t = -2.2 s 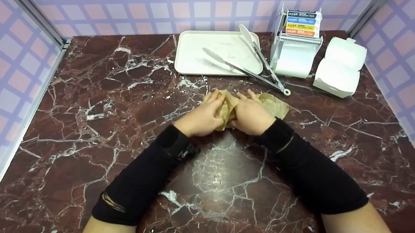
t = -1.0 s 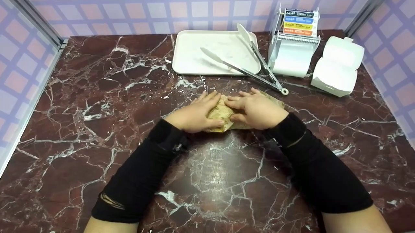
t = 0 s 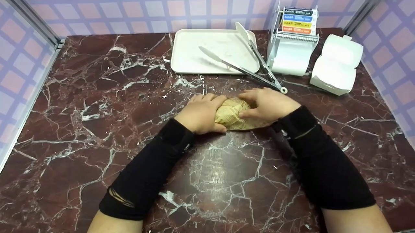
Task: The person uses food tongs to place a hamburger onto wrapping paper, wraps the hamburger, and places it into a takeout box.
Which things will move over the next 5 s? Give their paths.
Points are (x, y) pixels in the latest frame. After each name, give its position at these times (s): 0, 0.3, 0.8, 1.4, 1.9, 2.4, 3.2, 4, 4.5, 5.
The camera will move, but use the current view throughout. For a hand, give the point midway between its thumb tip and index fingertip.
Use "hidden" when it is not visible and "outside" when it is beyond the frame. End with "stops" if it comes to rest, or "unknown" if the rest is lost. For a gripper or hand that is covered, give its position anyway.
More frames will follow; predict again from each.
hamburger in brown wrapping paper: (230, 114) (230, 115) (229, 115) (229, 117) (229, 118) (229, 118) (230, 113) (229, 111) (227, 110) (220, 112)
left hand: (225, 111) (220, 112) (215, 112) (215, 113) (216, 114) (216, 114) (216, 111) stops
right hand: (235, 104) (248, 102) (251, 100) (251, 100) (246, 100) (250, 99) (250, 87) (244, 82) (238, 76) (224, 89)

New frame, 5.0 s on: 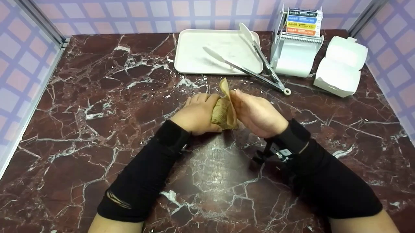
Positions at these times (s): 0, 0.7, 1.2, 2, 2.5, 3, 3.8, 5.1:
hamburger in brown wrapping paper: (223, 112) (227, 113) (222, 112) (220, 113) (218, 113) (215, 115) stops
left hand: (219, 110) (222, 112) (221, 115) (229, 117) (226, 114) (201, 103) (197, 111) (208, 107)
right hand: (228, 90) (237, 99) (228, 105) (222, 104) (219, 110) (218, 110) (215, 112) (213, 112)

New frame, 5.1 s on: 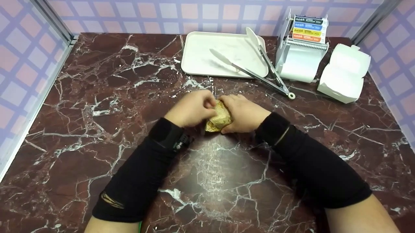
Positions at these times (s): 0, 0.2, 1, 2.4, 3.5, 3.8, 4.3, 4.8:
hamburger in brown wrapping paper: (219, 116) (220, 115) (222, 114) (225, 114) (199, 106) (198, 106) (194, 104) (190, 104)
white clamshell takeout box: (344, 74) (344, 74) (344, 74) (344, 74) (346, 72) (348, 71) (360, 50) (298, 45)
left hand: (214, 108) (221, 109) (223, 111) (222, 114) (195, 105) (194, 104) (189, 103) (185, 103)
right hand: (218, 113) (219, 113) (221, 112) (226, 111) (329, 89) (332, 86) (339, 67) (279, 81)

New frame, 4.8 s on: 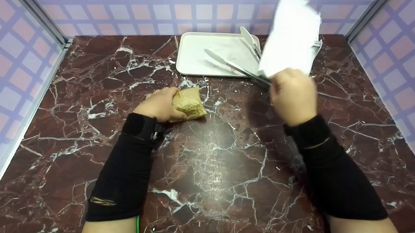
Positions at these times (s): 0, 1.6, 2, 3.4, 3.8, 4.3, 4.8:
hamburger in brown wrapping paper: (186, 104) (175, 100) (175, 100) (180, 102) stops
white clamshell takeout box: (290, 43) (219, 105) (221, 105) (223, 110) (223, 110) (224, 107) (226, 107)
left hand: (181, 103) (169, 102) (169, 102) (173, 103) stops
right hand: (273, 79) (225, 118) (265, 83) (243, 108) (243, 106) (245, 104) (247, 103)

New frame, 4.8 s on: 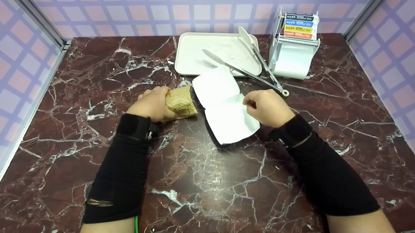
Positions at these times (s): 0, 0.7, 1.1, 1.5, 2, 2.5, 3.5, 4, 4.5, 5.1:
hamburger in brown wrapping paper: (179, 102) (178, 103) (179, 103) (179, 102) (179, 102) (179, 102) (186, 108) (187, 110) (185, 116) (184, 118)
dark blue sticker label: hidden hidden hidden hidden (299, 41) (299, 41) (298, 40) (211, 69) (171, 107) (171, 120)
left hand: (172, 104) (172, 103) (172, 104) (172, 104) (172, 103) (172, 104) (179, 108) (181, 112) (179, 111) (171, 110)
right hand: (246, 103) (281, 64) (304, 55) (298, 65) (296, 70) (314, 42) (311, 37) (220, 58) (176, 96) (175, 106)

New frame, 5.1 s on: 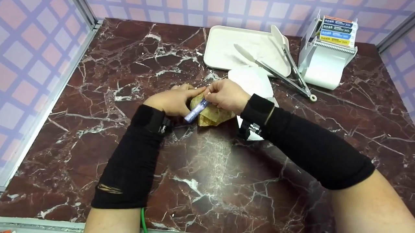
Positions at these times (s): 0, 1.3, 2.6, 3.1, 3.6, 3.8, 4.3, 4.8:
hamburger in brown wrapping paper: (210, 110) (211, 110) (211, 106) (210, 106) (209, 105) (208, 104) (217, 85) (265, 77)
dark blue sticker label: (196, 111) (197, 113) (205, 99) (202, 100) (204, 99) (204, 100) (214, 76) (261, 66)
left hand: (198, 101) (202, 98) (200, 90) (206, 95) (206, 97) (206, 97) (199, 59) (244, 110)
right hand: (204, 97) (207, 99) (210, 91) (209, 91) (209, 104) (209, 103) (218, 85) (259, 76)

